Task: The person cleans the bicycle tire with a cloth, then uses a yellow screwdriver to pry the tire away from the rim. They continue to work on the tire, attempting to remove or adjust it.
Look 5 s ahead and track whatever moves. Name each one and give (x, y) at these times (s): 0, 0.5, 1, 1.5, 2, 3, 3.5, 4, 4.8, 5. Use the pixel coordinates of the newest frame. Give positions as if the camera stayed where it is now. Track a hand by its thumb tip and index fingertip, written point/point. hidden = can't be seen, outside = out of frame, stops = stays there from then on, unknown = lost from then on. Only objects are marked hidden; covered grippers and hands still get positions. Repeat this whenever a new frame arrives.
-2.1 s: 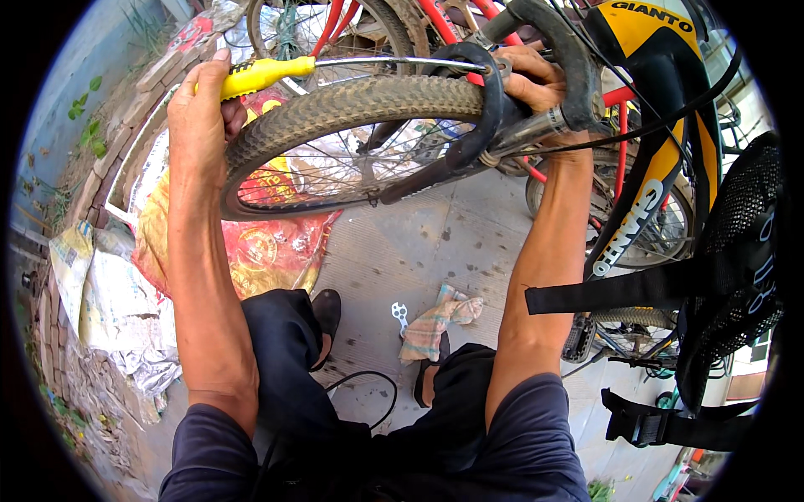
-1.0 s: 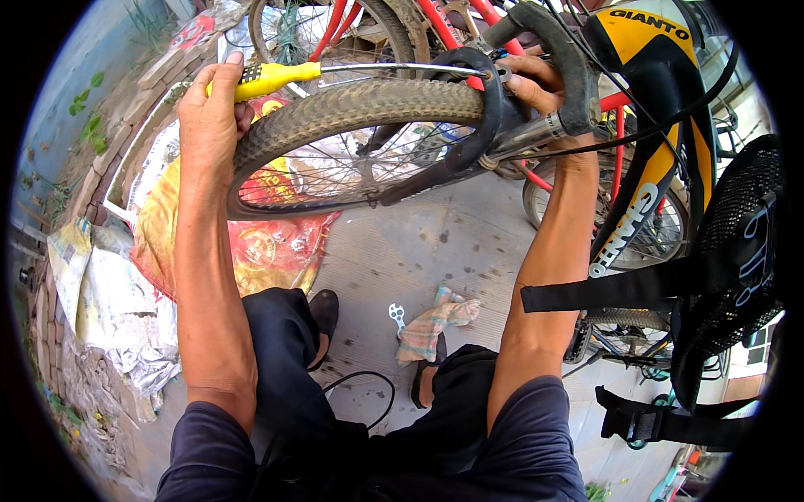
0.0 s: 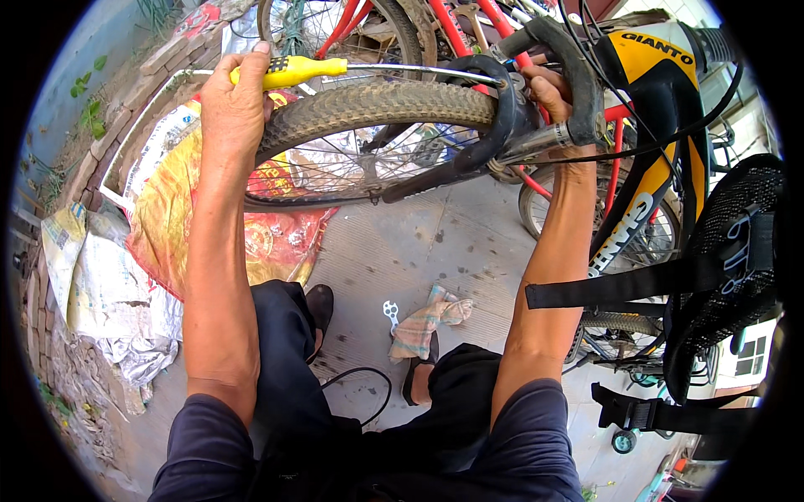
yellow-handled screwdriver: (317, 68) (331, 66) (339, 67) (333, 66) (339, 66) (337, 66) (333, 58) (332, 59) (312, 62) (312, 63)
left hand: (263, 45)/(268, 68) (277, 46)/(280, 64) (285, 47)/(286, 65) (280, 50)/(281, 69) (285, 47)/(284, 68) (283, 45)/(280, 64) (280, 29)/(275, 43) (270, 44)/(274, 35) (254, 45)/(257, 48) (254, 46)/(257, 49)
right hand: (534, 82)/(534, 66) (525, 178)/(527, 185) (527, 95)/(536, 84) (498, 106)/(537, 83) (501, 110)/(540, 88) (503, 109)/(541, 86) (504, 110)/(538, 81) (501, 109)/(534, 83) (493, 105)/(526, 81) (491, 105)/(525, 80)

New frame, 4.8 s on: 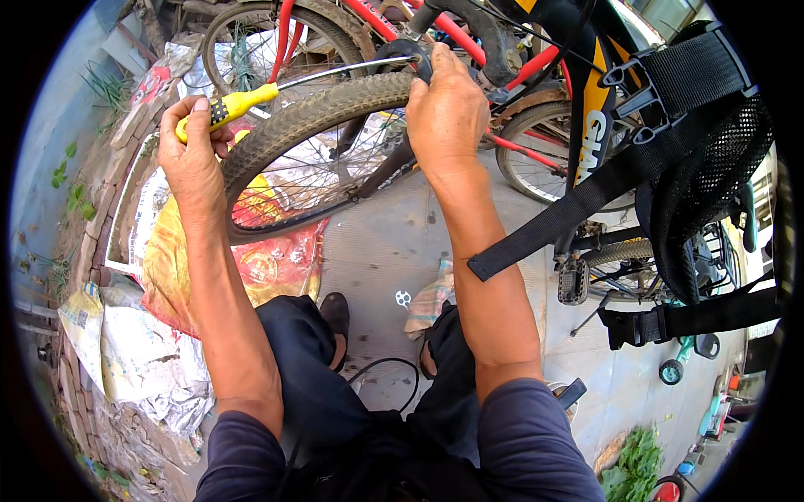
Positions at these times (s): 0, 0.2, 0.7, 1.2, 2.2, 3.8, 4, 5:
left hand: (200, 101)/(203, 101) (200, 101)/(204, 102) (193, 100)/(209, 98) (200, 104)/(191, 76) (206, 107)/(206, 84) (218, 81)/(230, 94) (210, 92)/(217, 98) (212, 101)/(204, 95)
right hand: (419, 80)/(442, 48) (417, 81)/(441, 48) (422, 84)/(443, 51) (423, 85)/(446, 51) (425, 78)/(442, 52) (433, 60)/(446, 38) (429, 66)/(444, 47) (424, 77)/(442, 50)

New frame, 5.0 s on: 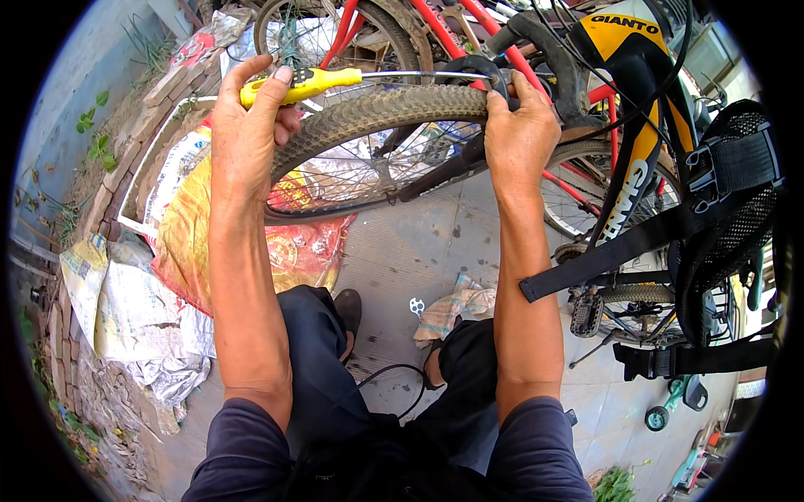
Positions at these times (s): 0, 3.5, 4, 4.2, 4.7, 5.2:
yellow-handled screwdriver: (332, 79) hidden (315, 86) (332, 76) stops
left hand: (287, 72)/(273, 65) (284, 55)/(293, 68) (280, 61)/(287, 74) (275, 65)/(280, 79) (285, 63)/(288, 80) (282, 63)/(287, 76)

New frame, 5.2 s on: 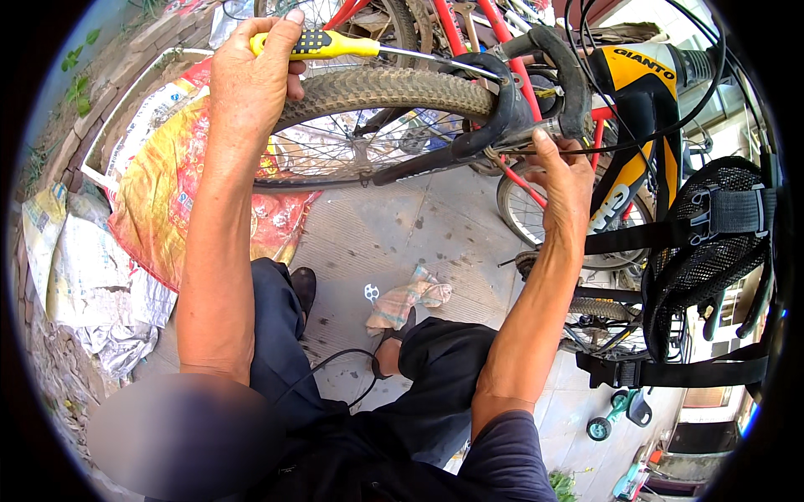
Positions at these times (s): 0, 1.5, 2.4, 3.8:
left hand: (299, 15)/(296, 31) (300, 19)/(295, 34) (307, 19)/(302, 31) (295, 23)/(297, 13)
right hand: (537, 130)/(539, 137) (506, 158)/(523, 157) (493, 101)/(516, 88) (501, 94)/(513, 83)

